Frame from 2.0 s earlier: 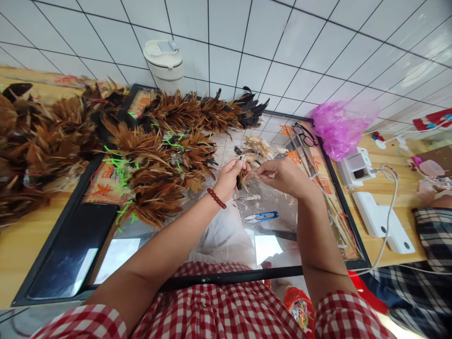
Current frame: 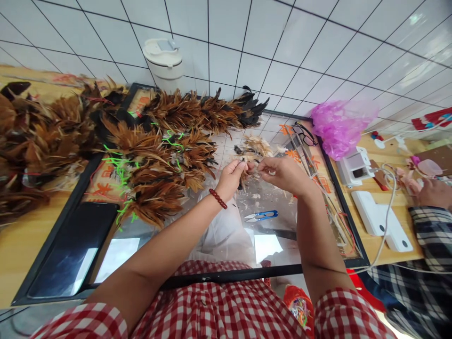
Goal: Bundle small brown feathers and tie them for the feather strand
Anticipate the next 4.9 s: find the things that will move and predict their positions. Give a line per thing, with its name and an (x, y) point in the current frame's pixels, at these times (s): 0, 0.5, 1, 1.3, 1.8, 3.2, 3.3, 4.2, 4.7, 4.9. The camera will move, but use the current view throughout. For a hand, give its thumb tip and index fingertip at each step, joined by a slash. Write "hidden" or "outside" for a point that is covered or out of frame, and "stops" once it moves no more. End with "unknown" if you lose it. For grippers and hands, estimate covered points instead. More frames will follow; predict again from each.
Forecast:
small brown feather bundle: (242, 174) (248, 174) (248, 180) (271, 195) (253, 173) (248, 181) (248, 181) (247, 182) (259, 185) (304, 203)
red tying string: hidden hidden hidden hidden hidden (306, 197) (313, 194) (367, 193) (334, 194) (314, 190)
left hand: (249, 160)/(247, 169) (254, 167)/(251, 176) (257, 170)/(252, 179) (282, 190)/(279, 190) (260, 174)/(263, 168) (254, 164)/(252, 173) (254, 164)/(252, 173) (254, 164)/(253, 173) (270, 174)/(267, 182) (312, 200)/(306, 209)
right hand: (265, 172)/(259, 173) (259, 166)/(254, 160) (254, 172)/(247, 166) (275, 182)/(271, 186) (257, 166)/(257, 171) (308, 193)/(307, 197) (318, 192)/(316, 195) (401, 195)/(407, 195) (358, 190)/(363, 189) (352, 187)/(357, 187)

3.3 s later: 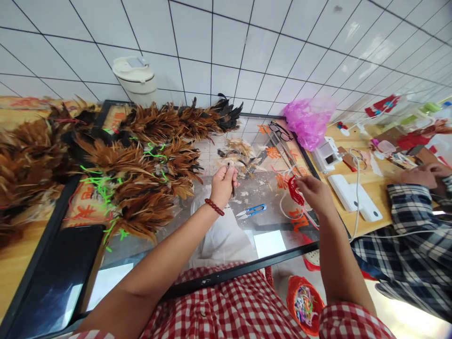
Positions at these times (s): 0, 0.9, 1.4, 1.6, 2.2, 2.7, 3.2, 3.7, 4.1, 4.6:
small brown feather bundle: (233, 181) (233, 181) (243, 183) (284, 192) (265, 175) (247, 159) (220, 161) (224, 173) (235, 184) (225, 174)
red tying string: (294, 184) (333, 175) (306, 180) (290, 180) (290, 193) (291, 213) (292, 251) (239, 161) (241, 180) (235, 161)
left hand: (236, 164)/(236, 173) (236, 165)/(237, 173) (250, 171)/(250, 179) (290, 188)/(287, 198) (301, 168)/(301, 170) (252, 156)/(256, 166) (224, 147)/(224, 158) (235, 164)/(230, 173) (244, 187)/(240, 194) (235, 164)/(230, 173)
right hand: (297, 182)/(297, 184) (356, 172)/(361, 171) (323, 173)/(328, 172) (317, 171)/(321, 171) (309, 208)/(309, 209) unknown

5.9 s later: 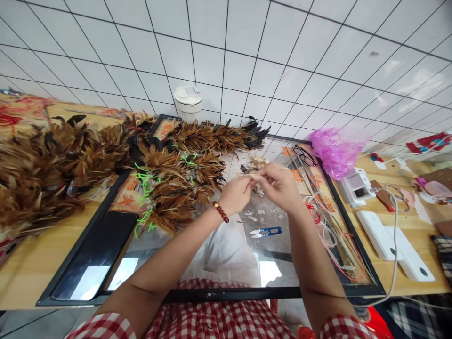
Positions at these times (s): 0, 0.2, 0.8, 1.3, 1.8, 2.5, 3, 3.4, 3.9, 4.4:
small brown feather bundle: (249, 184) (245, 185) (238, 184) (238, 186) (243, 189) (249, 187) (245, 185) (245, 181) (248, 180) (249, 183)
red tying string: (247, 175) (245, 172) (242, 168) (240, 167) (252, 175) (254, 178) (249, 174) stops
left hand: (255, 182)/(255, 189) (253, 169)/(253, 178) (248, 165)/(247, 173) (245, 165)/(242, 172) (259, 180)/(257, 180) (257, 183)/(256, 193) (254, 175)/(252, 179) (248, 175)/(249, 177) stops
right hand: (260, 176)/(259, 180) (265, 171)/(263, 167) (248, 176)/(247, 167) (242, 179)/(244, 178) (260, 171)/(261, 174) (260, 171)/(256, 172) (250, 180)/(252, 179) (250, 179)/(251, 182) (253, 171)/(251, 172) (252, 175)/(251, 176)

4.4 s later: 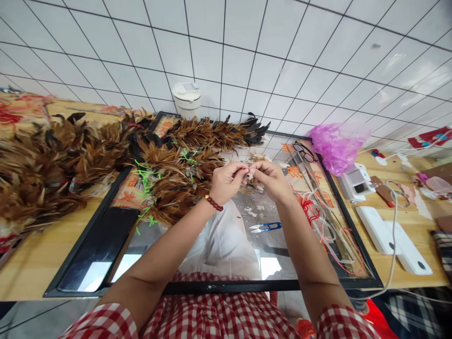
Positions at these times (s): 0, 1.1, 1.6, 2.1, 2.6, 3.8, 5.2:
red tying string: (249, 171) (241, 166) (244, 160) hidden hidden hidden hidden
left hand: (246, 170)/(248, 171) (238, 158)/(237, 163) (233, 161)/(232, 166) (236, 165)/(234, 171) (228, 163)/(227, 164) (233, 162)/(232, 167) (239, 168)/(238, 170)
right hand: (250, 170)/(250, 171) (252, 174)/(246, 174) (253, 166)/(249, 165) (235, 153)/(229, 148) (240, 176)/(240, 175) (250, 162)/(248, 158) (270, 174)/(264, 175)

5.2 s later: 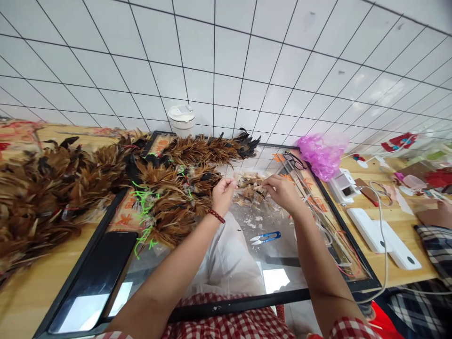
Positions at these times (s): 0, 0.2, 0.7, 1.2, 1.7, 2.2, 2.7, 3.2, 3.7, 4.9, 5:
small tuft of tan feathers: (266, 189) (250, 190) (244, 187) (243, 188) (243, 189) (240, 186) (238, 187) (240, 187) stops
left hand: (236, 181)/(235, 183) (238, 181)/(238, 184) (244, 184)/(242, 186) stops
right hand: (266, 185)/(260, 187) (257, 183)/(248, 186) (248, 183)/(242, 174) (247, 183)/(244, 181) (248, 182)/(245, 184) (252, 187)/(244, 188) (244, 189)/(237, 191) (243, 184)/(241, 183) (244, 184)/(242, 185) (245, 187)/(235, 180) (246, 185)/(237, 178)

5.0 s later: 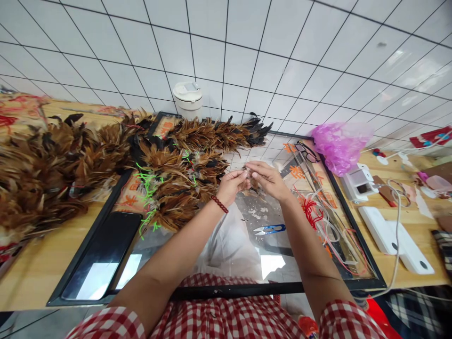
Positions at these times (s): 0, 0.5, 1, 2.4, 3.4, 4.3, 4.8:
right hand: (253, 174)/(244, 167) (261, 166)/(262, 170) (253, 169)/(254, 173) (258, 173)/(251, 162) (252, 176)/(252, 180) (276, 175)/(274, 175) (271, 176)/(269, 174)

